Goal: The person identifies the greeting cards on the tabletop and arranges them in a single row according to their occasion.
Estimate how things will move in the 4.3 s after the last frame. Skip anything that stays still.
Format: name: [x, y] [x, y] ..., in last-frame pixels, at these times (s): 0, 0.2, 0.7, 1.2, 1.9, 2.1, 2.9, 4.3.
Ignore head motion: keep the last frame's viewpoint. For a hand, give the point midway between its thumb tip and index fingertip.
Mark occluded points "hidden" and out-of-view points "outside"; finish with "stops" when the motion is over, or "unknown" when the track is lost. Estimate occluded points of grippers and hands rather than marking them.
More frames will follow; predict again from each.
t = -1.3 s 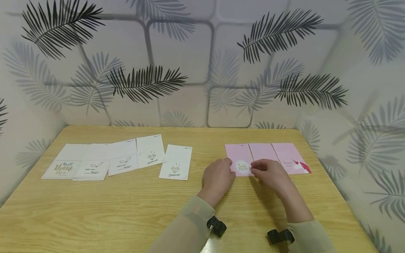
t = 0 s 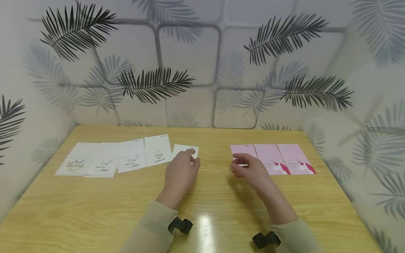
white card with gold diamond: [187, 152] [187, 152] [187, 152] [187, 152] [187, 152] [184, 161] [182, 159] [192, 156]
left hand: [198, 153] [187, 155] [171, 158] [170, 162] [171, 164] [171, 165] [171, 165] [182, 159]
right hand: [230, 158] [222, 158] [207, 160] [201, 163] [198, 165] [198, 165] [198, 163] [206, 161]

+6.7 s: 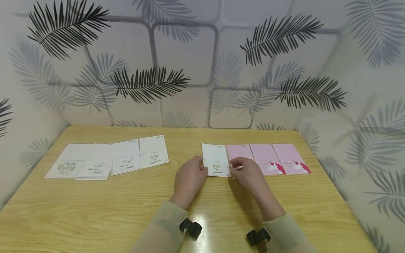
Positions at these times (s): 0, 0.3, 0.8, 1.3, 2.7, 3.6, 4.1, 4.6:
left hand: [206, 162] [205, 162] [206, 163] [206, 165] [148, 152] [144, 156] stops
right hand: [230, 164] [226, 165] [226, 166] [225, 165] [191, 155] [175, 152] stops

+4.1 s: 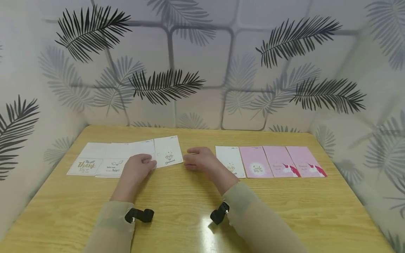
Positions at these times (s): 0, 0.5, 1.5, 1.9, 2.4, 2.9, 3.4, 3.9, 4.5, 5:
white card with gold diamond: [168, 151] [168, 152] [169, 149] [175, 148] [188, 149] [200, 154] [205, 158] [205, 160] stops
left hand: [158, 157] [158, 157] [159, 156] [163, 154] [176, 153] [189, 156] [194, 160] stops
right hand: [188, 152] [186, 153] [184, 152] [190, 152] [202, 156] [213, 161] [219, 165] [218, 167] [217, 166] [214, 167]

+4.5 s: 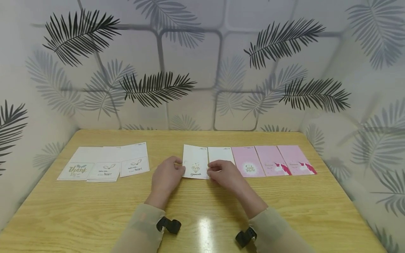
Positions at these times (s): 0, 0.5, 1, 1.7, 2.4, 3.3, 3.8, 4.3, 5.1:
left hand: [185, 163] [185, 164] [184, 165] [184, 164] [161, 157] [121, 160] [122, 163] [124, 167] [125, 167]
right hand: [209, 167] [207, 168] [206, 167] [205, 165] [184, 161] [156, 158] [151, 158] stops

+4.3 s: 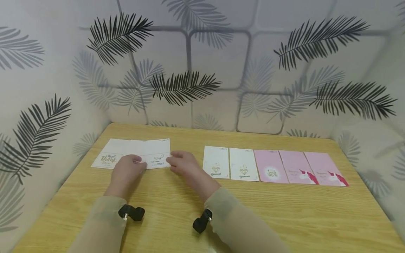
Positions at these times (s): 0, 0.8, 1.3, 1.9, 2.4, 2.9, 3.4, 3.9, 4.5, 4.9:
white card with heart lettering: [158, 154] [158, 153] [157, 152] [165, 145] [183, 149] [190, 155] [190, 157] stops
left hand: [149, 160] [150, 161] [148, 156] [155, 150] [172, 153] [179, 157] [180, 159] [181, 160] [180, 162] [180, 164]
right hand: [173, 154] [173, 154] [173, 155] [183, 151] [197, 153] [204, 159] [204, 160] [205, 162] [201, 164] [201, 164]

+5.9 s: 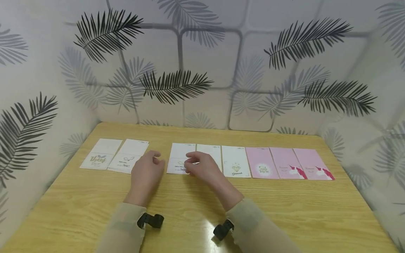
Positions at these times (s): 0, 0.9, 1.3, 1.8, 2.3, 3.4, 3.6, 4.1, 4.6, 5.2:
white card with heart lettering: [129, 155] [129, 155] [129, 155] [129, 155] [129, 155] [120, 153] [118, 150] [133, 146] [148, 149] [153, 153]
left hand: [165, 156] [123, 154] [121, 155] [120, 158] [120, 160] [110, 156] [109, 154] [124, 149] [139, 152] [144, 156]
right hand: [188, 157] [159, 158] [149, 159] [141, 158] [140, 156] [138, 155] [138, 154] [151, 152] [162, 156] [166, 163]

